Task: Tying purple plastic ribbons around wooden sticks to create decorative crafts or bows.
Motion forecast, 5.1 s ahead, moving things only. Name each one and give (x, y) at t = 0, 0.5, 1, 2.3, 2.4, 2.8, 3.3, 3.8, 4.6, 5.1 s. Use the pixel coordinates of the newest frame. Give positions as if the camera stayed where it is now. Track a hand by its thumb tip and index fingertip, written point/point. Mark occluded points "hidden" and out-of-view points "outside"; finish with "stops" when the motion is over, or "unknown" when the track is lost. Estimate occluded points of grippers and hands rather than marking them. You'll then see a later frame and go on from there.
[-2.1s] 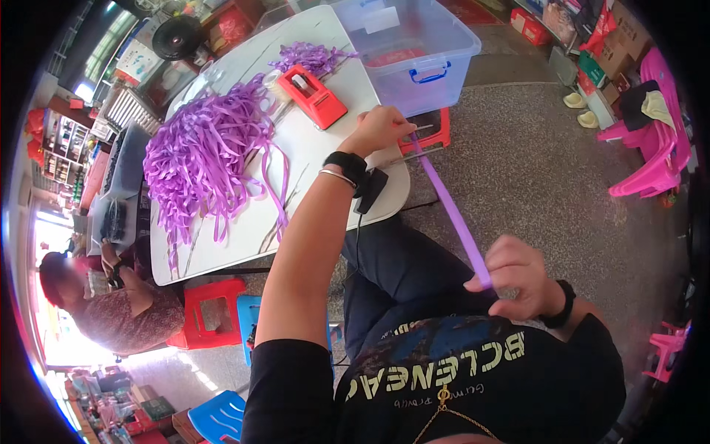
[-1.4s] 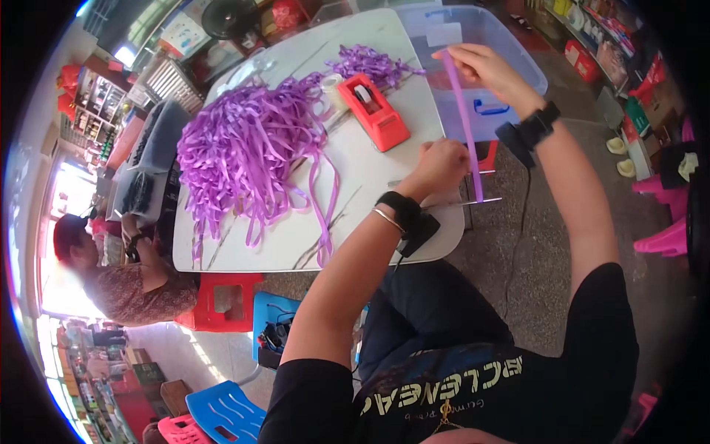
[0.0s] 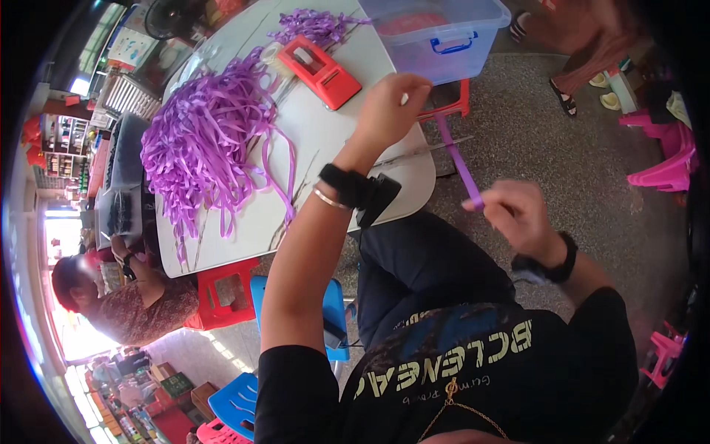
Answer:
purple ribbon: (459, 164) (437, 115) (445, 136) (443, 131) (444, 130) (443, 133) (432, 133) (441, 131) (426, 122) (438, 145)
left hand: (428, 91)/(427, 85) (424, 103)/(421, 97) (439, 116)/(431, 118) (423, 141)/(454, 156) (426, 145)/(449, 161) (429, 166)/(433, 169) (424, 166)/(426, 169) (442, 166)/(446, 161) (444, 165)/(446, 158) (445, 168)/(451, 157)
right hand: (490, 203)/(473, 206) (426, 78)/(415, 88) (449, 145)/(444, 144) (451, 149)/(447, 162) (453, 149)/(448, 162) (421, 183)/(391, 184) (400, 198)/(393, 187) (321, 63)/(333, 70) (344, 90)/(351, 96) (354, 84)/(360, 82)

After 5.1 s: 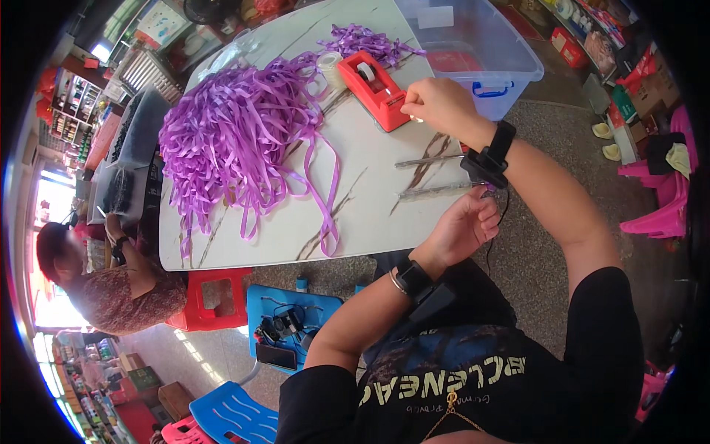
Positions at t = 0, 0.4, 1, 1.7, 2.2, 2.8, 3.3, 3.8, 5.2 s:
right hand: (406, 109)/(411, 108) (458, 151)/(466, 152) (483, 167)/(491, 161) (497, 141)/(498, 146) (475, 166)/(467, 169) (485, 165)/(480, 172) (492, 164)/(485, 167) (488, 159)/(477, 167) (496, 161)/(489, 170)

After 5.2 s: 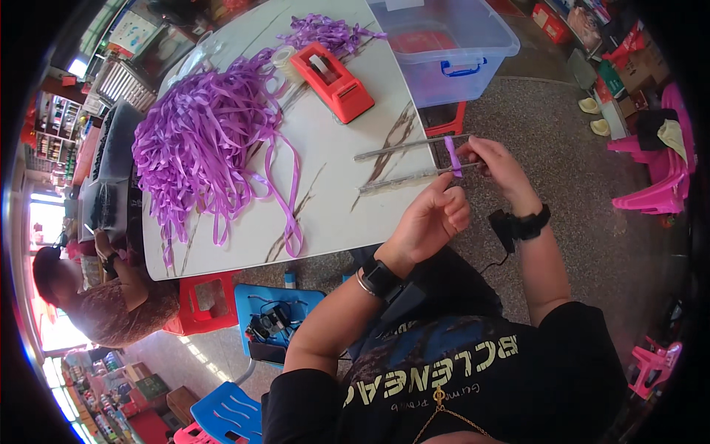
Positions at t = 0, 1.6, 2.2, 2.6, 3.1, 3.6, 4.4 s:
purple ribbon: (454, 157) (485, 152) (444, 155) (356, 36) hidden hidden hidden
purple ribbon: (287, 203) (287, 203) (287, 203) (287, 203) (287, 203) (286, 203) (358, 218)
left hand: (451, 196)/(459, 181) (448, 194)/(470, 202) (453, 190)/(463, 181) (370, 205)/(397, 198) outside (301, 234)/(284, 228) (357, 235)/(348, 223)
right hand: (467, 145)/(462, 155) (485, 133)/(478, 145) (449, 128)/(427, 149) (355, 19)/(353, 31) (371, 11)/(380, 12) (330, 23)/(330, 28) (380, 226)/(370, 210)

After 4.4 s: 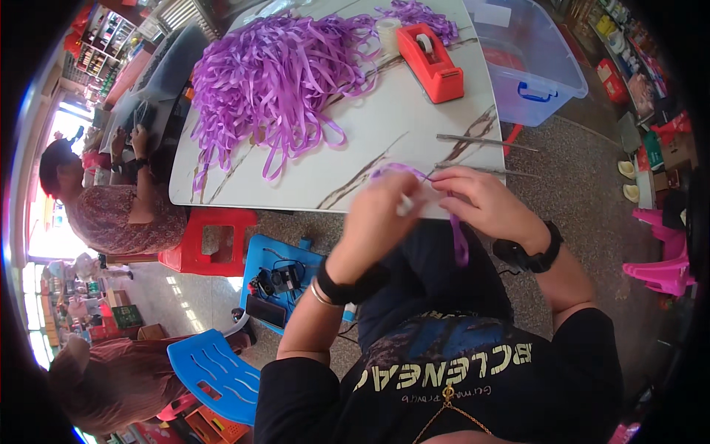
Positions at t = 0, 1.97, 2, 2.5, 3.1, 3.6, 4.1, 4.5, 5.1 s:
purple ribbon: (427, 191) (516, 214) (516, 215) (529, 208) (530, 197) (526, 217) (520, 213) stops
left hand: (421, 206)/(416, 193) (509, 195)/(513, 193) (508, 195)/(514, 195) (521, 203)/(524, 216) (534, 183)/(538, 189) (516, 148)/(524, 155) (508, 131)/(518, 138) (485, 176)/(483, 193) (451, 221)/(441, 225)
right hand: (448, 203)/(440, 187) (525, 222)/(531, 212) (526, 221)/(531, 211) (541, 206)/(538, 203) (520, 221)/(509, 221) (536, 277)/(523, 285) (521, 302)/(514, 304) (553, 245)/(552, 243) (562, 224)/(579, 194)

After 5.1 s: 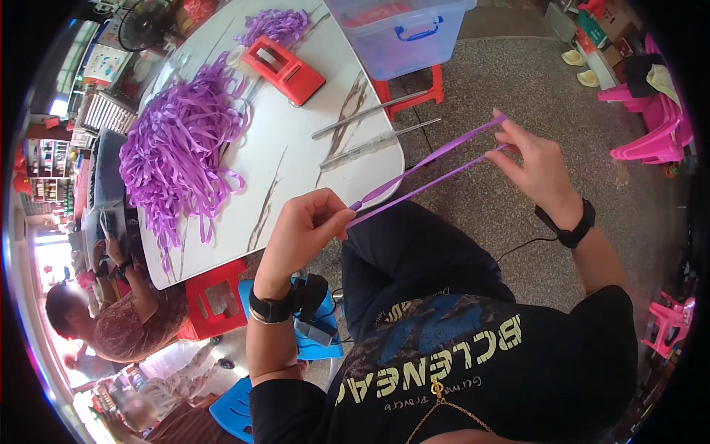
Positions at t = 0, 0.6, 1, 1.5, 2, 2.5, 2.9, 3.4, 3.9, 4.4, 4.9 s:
purple ribbon: (429, 166) (432, 141) (446, 171) (449, 170) (418, 216) (423, 221) (441, 201) (445, 187) (427, 177) (427, 180) (396, 200)
left hand: (352, 216)/(346, 223) (357, 202)/(353, 205) (360, 207)/(368, 196) (373, 212)/(384, 210) (388, 197)/(389, 211) (394, 196)/(392, 211) (387, 212)/(383, 213) (381, 210)/(379, 215) (364, 189)/(367, 197) (341, 193)/(337, 207) (338, 181)/(335, 198)
right hand: (492, 156)/(497, 113) (459, 144)/(491, 73) (490, 145)/(468, 71) (415, 197)/(415, 207) (419, 189)/(415, 186) (416, 190)/(418, 187) (440, 216)/(415, 155) (406, 206)/(408, 198) (468, 140)/(420, 151) (478, 166)/(449, 159) (471, 254)/(446, 242)

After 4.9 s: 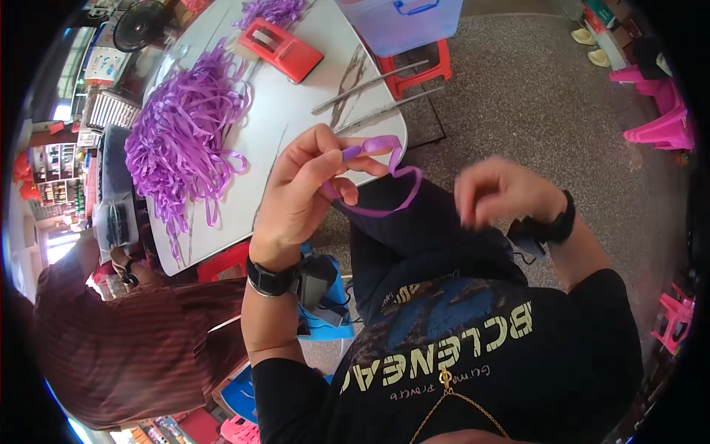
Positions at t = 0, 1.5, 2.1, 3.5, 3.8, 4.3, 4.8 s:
purple ribbon: (395, 169) (448, 155) (454, 91) (445, 158) (450, 165) (455, 160) (453, 159)
left hand: (334, 150)/(332, 168) (442, 151)/(441, 156) (398, 73)/(397, 69) (411, 64)/(397, 69) (407, 63)/(395, 66) stops
right hand: (479, 228)/(453, 216) (465, 147)/(466, 159) (461, 67)/(460, 77) (469, 259)/(469, 256) (476, 277)/(471, 271) (488, 266)/(478, 263) (487, 255)/(481, 257)

